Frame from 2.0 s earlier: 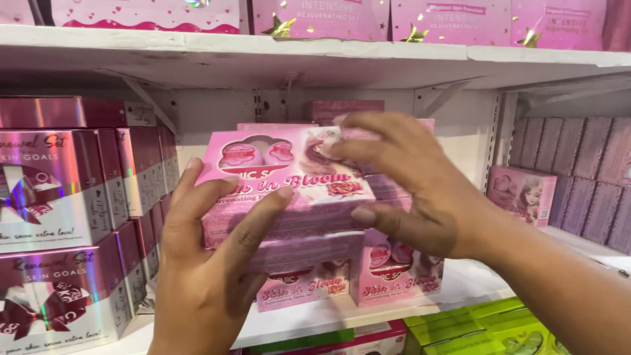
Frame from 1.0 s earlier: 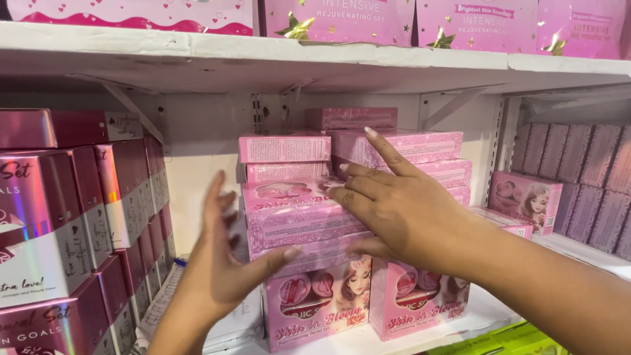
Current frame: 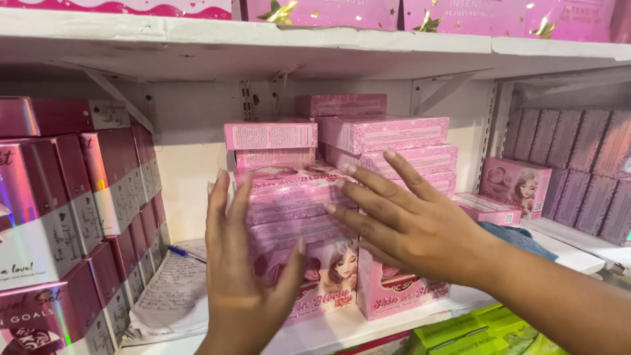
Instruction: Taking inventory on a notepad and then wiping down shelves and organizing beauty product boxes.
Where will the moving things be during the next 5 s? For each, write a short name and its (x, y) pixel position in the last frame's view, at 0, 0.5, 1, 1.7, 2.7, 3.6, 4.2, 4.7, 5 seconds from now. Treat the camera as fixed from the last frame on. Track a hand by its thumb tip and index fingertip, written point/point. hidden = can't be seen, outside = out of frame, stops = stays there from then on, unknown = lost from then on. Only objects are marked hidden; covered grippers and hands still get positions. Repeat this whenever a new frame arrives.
small pink Skin in Bloom box: (515, 187) (515, 187) (515, 187) (515, 187) (526, 185) (497, 204) (500, 209) (494, 198) (482, 180)
small pink Skin in Bloom box: (487, 209) (487, 209) (487, 209) (487, 209) (487, 209) (491, 198) (489, 202) (481, 196) (481, 177)
blue cleaning cloth: (518, 240) (518, 240) (518, 240) (518, 240) (518, 240) (518, 240) (518, 240) (518, 240) (554, 251)
left hand: (300, 244)/(241, 178) (398, 275)/(395, 216) (505, 273)/(530, 228) (516, 207)/(481, 200) (490, 224)/(470, 203) (483, 200)/(442, 211) (508, 194)/(449, 211) (496, 194)/(447, 209) (495, 187)/(436, 180)
right hand: (362, 242)/(332, 207) (424, 240)/(404, 202) (507, 206)/(506, 175) (494, 243)/(492, 218) (532, 200)/(563, 191) (517, 204)/(530, 191) (523, 205)/(516, 202) (545, 198)/(545, 196) (518, 266)/(517, 247)

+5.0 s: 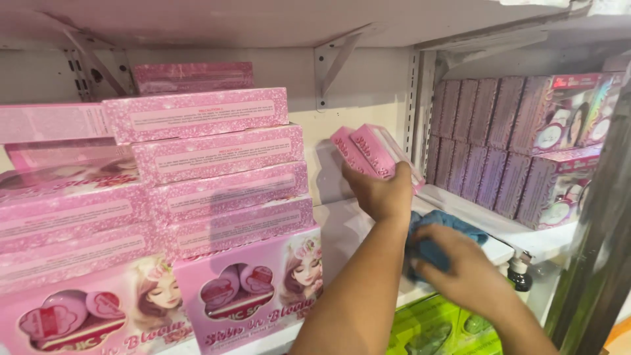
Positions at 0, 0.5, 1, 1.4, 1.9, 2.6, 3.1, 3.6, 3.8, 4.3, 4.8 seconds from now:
small pink Skin in Bloom box: (388, 156) (472, 172) (425, 246) outside outside (2, 122) outside (100, 118) stops
small pink Skin in Bloom box: (353, 154) (411, 139) (223, 139) (54, 169) outside outside outside (102, 168) stops
blue cleaning cloth: (442, 240) (413, 245) (347, 258) (181, 290) (181, 290) (181, 290) (181, 290) (181, 290) (181, 290) (181, 290) (426, 212)
left hand: (402, 163)/(343, 158) (472, 202)/(405, 127) outside/(173, 76) unknown
right hand: (424, 253)/(424, 230) (470, 197)/(451, 179) outside/(523, 161) outside/(99, 87) outside/(30, 78) (42, 194)/outside outside (20, 265)/outside (49, 275)/outside (272, 208)/(242, 158) (399, 229)/(393, 202)

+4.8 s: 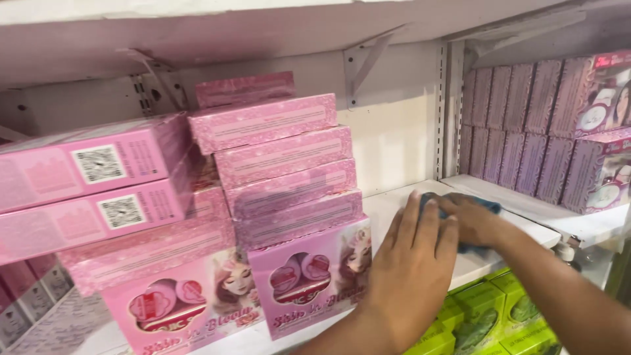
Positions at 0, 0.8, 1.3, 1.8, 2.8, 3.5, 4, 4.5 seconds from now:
blue cleaning cloth: (463, 207) (409, 191) (476, 241) (481, 236) (478, 260) (463, 250) (423, 81) (383, 93)
left hand: (439, 258)/(444, 218) (435, 235)/(422, 194) (430, 234)/(416, 197) (433, 249)/(419, 225) (431, 245)/(420, 207) (429, 243)/(417, 207) unknown
right hand: (436, 224)/(427, 199) (390, 205)/(392, 192) (465, 248)/(446, 214) (479, 238)/(453, 215) (467, 267)/(457, 232) (452, 245)/(432, 217) (430, 74)/(446, 57) (379, 114)/(377, 86)

